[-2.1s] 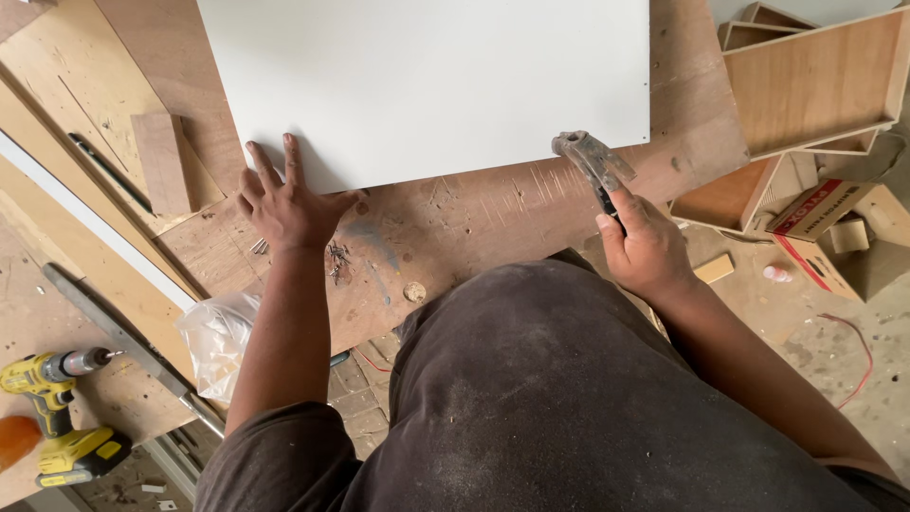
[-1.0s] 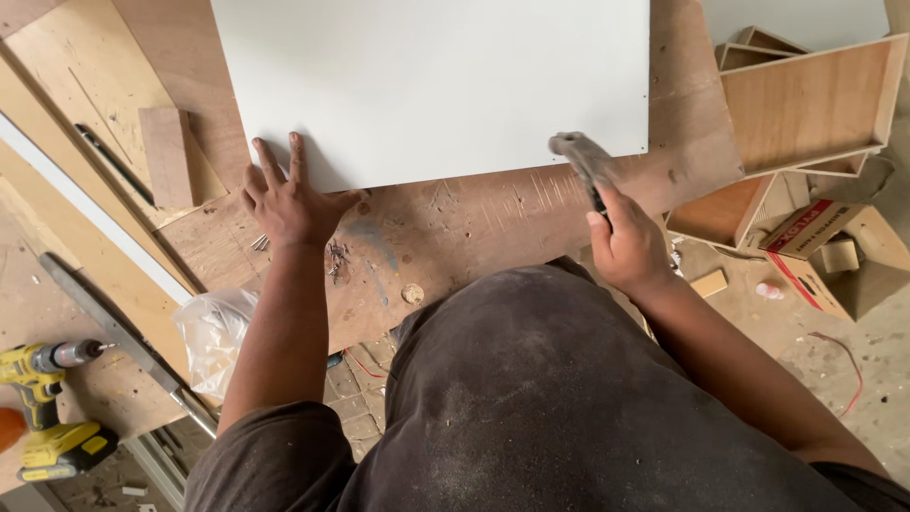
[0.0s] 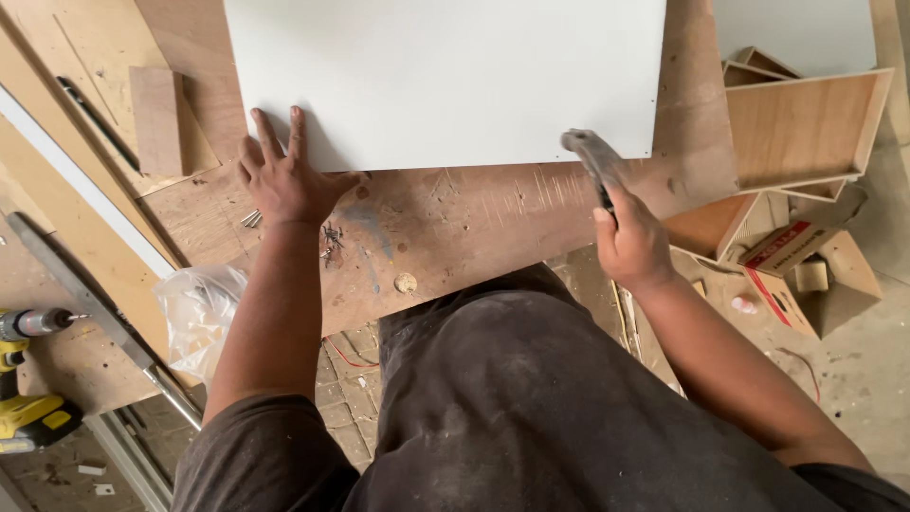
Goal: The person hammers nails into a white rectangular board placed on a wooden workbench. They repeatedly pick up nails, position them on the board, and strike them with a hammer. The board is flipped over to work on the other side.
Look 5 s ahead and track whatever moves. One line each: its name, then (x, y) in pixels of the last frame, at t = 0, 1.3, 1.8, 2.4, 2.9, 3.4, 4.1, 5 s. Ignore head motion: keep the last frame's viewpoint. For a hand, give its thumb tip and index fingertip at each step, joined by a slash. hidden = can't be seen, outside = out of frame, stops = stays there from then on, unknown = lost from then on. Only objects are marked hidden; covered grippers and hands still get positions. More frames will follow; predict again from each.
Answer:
claw hammer with black handle: (600, 185) (513, 247) (487, 241) (518, 271) (537, 296) (495, 251) (472, 215) (454, 205)
small metal nail: hidden hidden hidden hidden (427, 153) (439, 152) (438, 152) (409, 145)
left hand: (355, 177)/(296, 104) (282, 208)/(276, 193) (310, 244)/(305, 239) (365, 195)/(371, 194) (425, 148)/(434, 146) (439, 160)/(442, 143) (439, 158)/(441, 142) (413, 155)/(409, 128)
right hand: (591, 210)/(597, 177) (495, 259)/(510, 239) (472, 254)/(487, 236) (505, 282)/(510, 267) (521, 302)/(522, 298) (483, 260)/(485, 250) (458, 227)/(467, 208) (448, 223)/(458, 173)

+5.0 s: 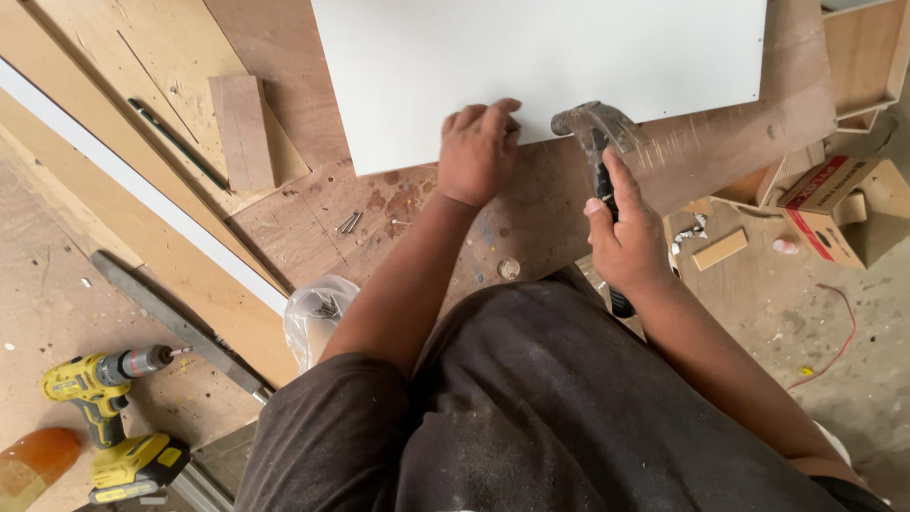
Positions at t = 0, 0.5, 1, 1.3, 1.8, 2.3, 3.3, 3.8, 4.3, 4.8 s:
claw hammer with black handle: (604, 182) (586, 185) (565, 186) (564, 181) (582, 183) (572, 190) (569, 184) (558, 183) (548, 189) (561, 229)
left hand: (512, 137)/(513, 109) (510, 140)/(510, 121) (509, 143)/(509, 119) (512, 145)/(508, 117) (469, 169)/(444, 113) (410, 175)/(375, 114) (419, 170)/(373, 115) (415, 170)/(372, 114) (416, 170)/(371, 112) (407, 243)/(399, 233)
right hand: (597, 201)/(609, 148) (580, 205)/(586, 155) (560, 205)/(557, 157) (563, 201)/(558, 153) (577, 201)/(587, 149) (569, 208)/(574, 157) (563, 208)/(574, 164) (556, 209)/(563, 170) (549, 210)/(551, 169) (554, 253)/(565, 208)

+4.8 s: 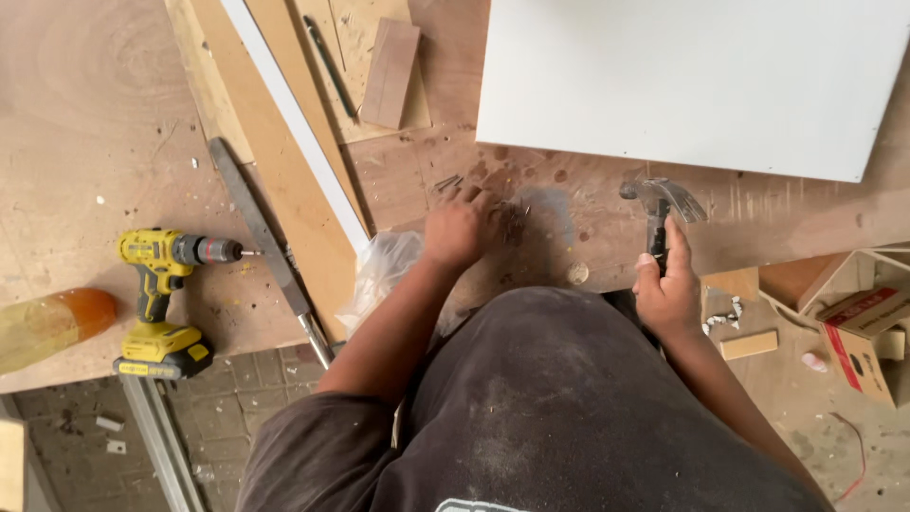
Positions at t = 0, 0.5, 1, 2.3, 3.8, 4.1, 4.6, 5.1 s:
claw hammer with black handle: (658, 238) (572, 244) (572, 227) (249, 144) (302, 133) (276, 123) (251, 89) (96, 81)
small metal nail: hidden hidden (471, 154) (486, 136) stops
left hand: (497, 217)/(492, 206) (521, 201)/(516, 192) (481, 159)/(477, 155) (487, 138)/(483, 131) (492, 153)/(484, 120) (486, 144)/(482, 124) stops
right hand: (645, 259)/(669, 219) (611, 260)/(628, 213) (616, 257)/(629, 214) (561, 188)/(555, 142) (547, 171)/(555, 136) (543, 177)/(546, 147) (546, 164)/(550, 134) (543, 180)/(532, 138)

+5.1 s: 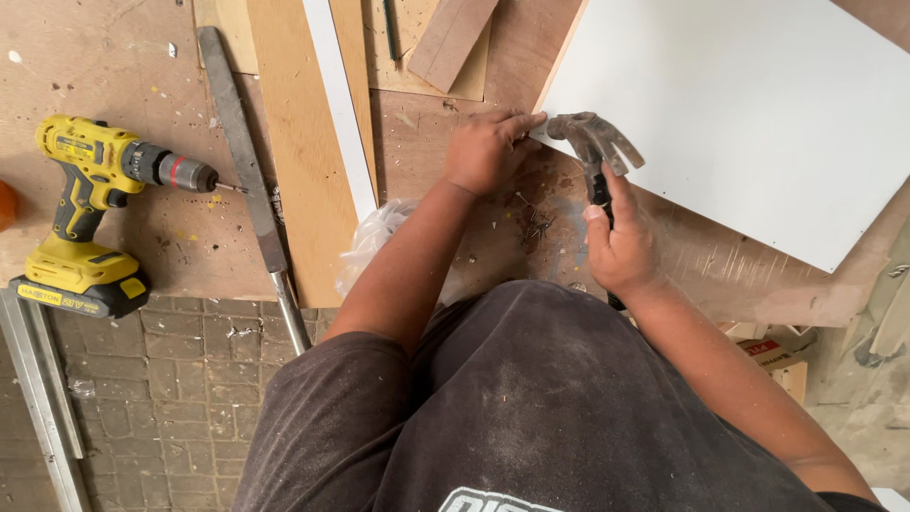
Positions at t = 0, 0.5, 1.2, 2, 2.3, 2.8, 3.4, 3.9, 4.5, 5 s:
claw hammer with black handle: hidden (567, 169) hidden (643, 234) (654, 271) (664, 324) (664, 324) (664, 324) (658, 344) (654, 264)
wooden drawer with white bottom board: (732, 100) (732, 100) (732, 100) (732, 100) (732, 100) (765, 94) (880, 93) outside (815, 115) (652, 141)
left hand: (535, 143)/(539, 120) (530, 141)/(532, 120) (531, 143)/(532, 120) (528, 147)/(528, 114) (534, 141)/(535, 120) (556, 129)/(554, 118) (754, 185)/(755, 107) unknown
right hand: (601, 207)/(609, 162) (585, 201)/(591, 162) (577, 203)/(578, 160) (591, 218)/(604, 176) (612, 262)/(631, 232) (607, 234)/(626, 211) (850, 203)/(757, 204) outside/(854, 321) (637, 348)/(638, 341) (621, 284)/(629, 291)

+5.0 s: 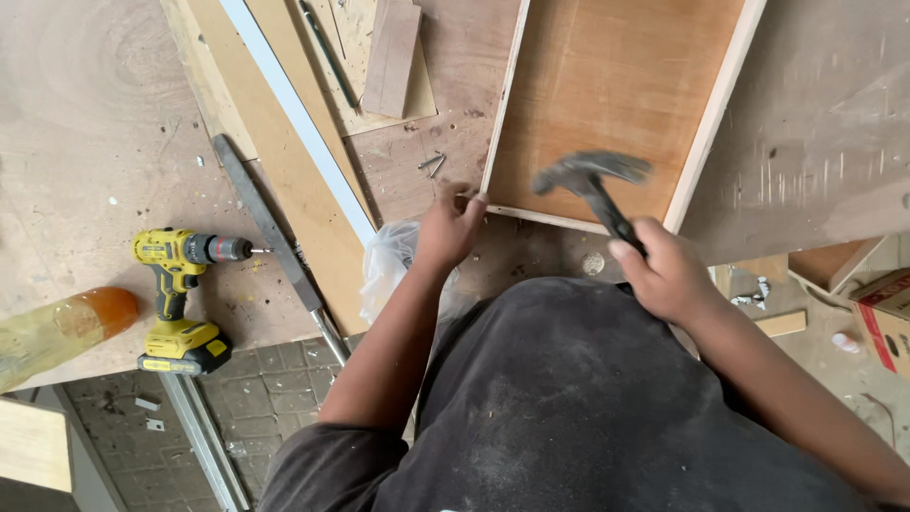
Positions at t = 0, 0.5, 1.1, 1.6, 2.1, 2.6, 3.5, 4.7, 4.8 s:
claw hammer with black handle: (609, 210) (561, 215) (599, 173) (584, 168) (636, 189) (636, 189) (636, 189) (767, 197) (761, 203)
wooden drawer with white bottom board: (619, 92) (620, 98) (620, 114) (617, 108) (655, 104) (674, 98) (668, 74) (699, 56) (690, 65)
left hand: (486, 198)/(471, 190) (486, 180)/(484, 185) (502, 187)/(486, 178) (502, 189)/(489, 181) (514, 204)/(532, 194) (539, 247)/(544, 234) (553, 245)/(556, 234) (576, 250)/(581, 241) (572, 250)/(579, 241)
right hand: (610, 242)/(626, 246) (579, 232)/(584, 223) (608, 203)/(618, 178) (596, 189)/(598, 168) (552, 246)/(557, 238) (585, 246)/(589, 241) (591, 239)/(581, 226) (744, 233)/(753, 180) (744, 215)/(749, 186)

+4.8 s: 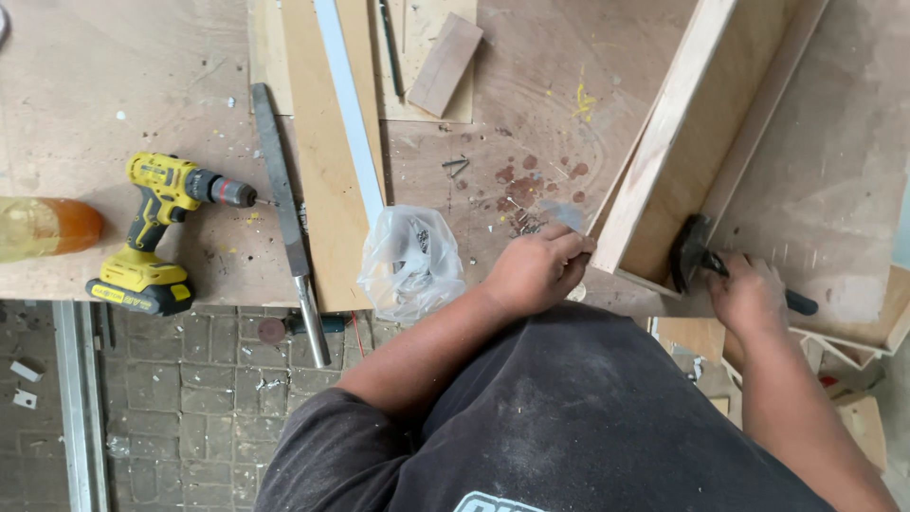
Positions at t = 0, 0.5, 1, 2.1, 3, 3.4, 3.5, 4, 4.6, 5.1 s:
claw hammer with black handle: (725, 270) (655, 268) (616, 292) (694, 244) (677, 233) stops
wooden drawer with white bottom board: (704, 128) (683, 150) (666, 195) (704, 145) (645, 104) (653, 126) (636, 116) (651, 166) (659, 177) (654, 188)
dark-handled pliers: hidden hidden hidden hidden hidden hidden hidden (727, 237) (628, 299) (621, 306)
left hand: (581, 258)/(590, 250) (551, 246)/(557, 244) (552, 286)/(537, 279) (544, 286)/(542, 276) (548, 292)/(534, 279) (543, 288)/(533, 281) (540, 285)/(529, 280) (561, 333)/(550, 323) (584, 339)/(550, 330) (582, 335)/(548, 328)
right hand: (712, 275)/(719, 252) (638, 281)/(658, 258) (608, 306)/(622, 293) (673, 252)/(662, 232) unknown

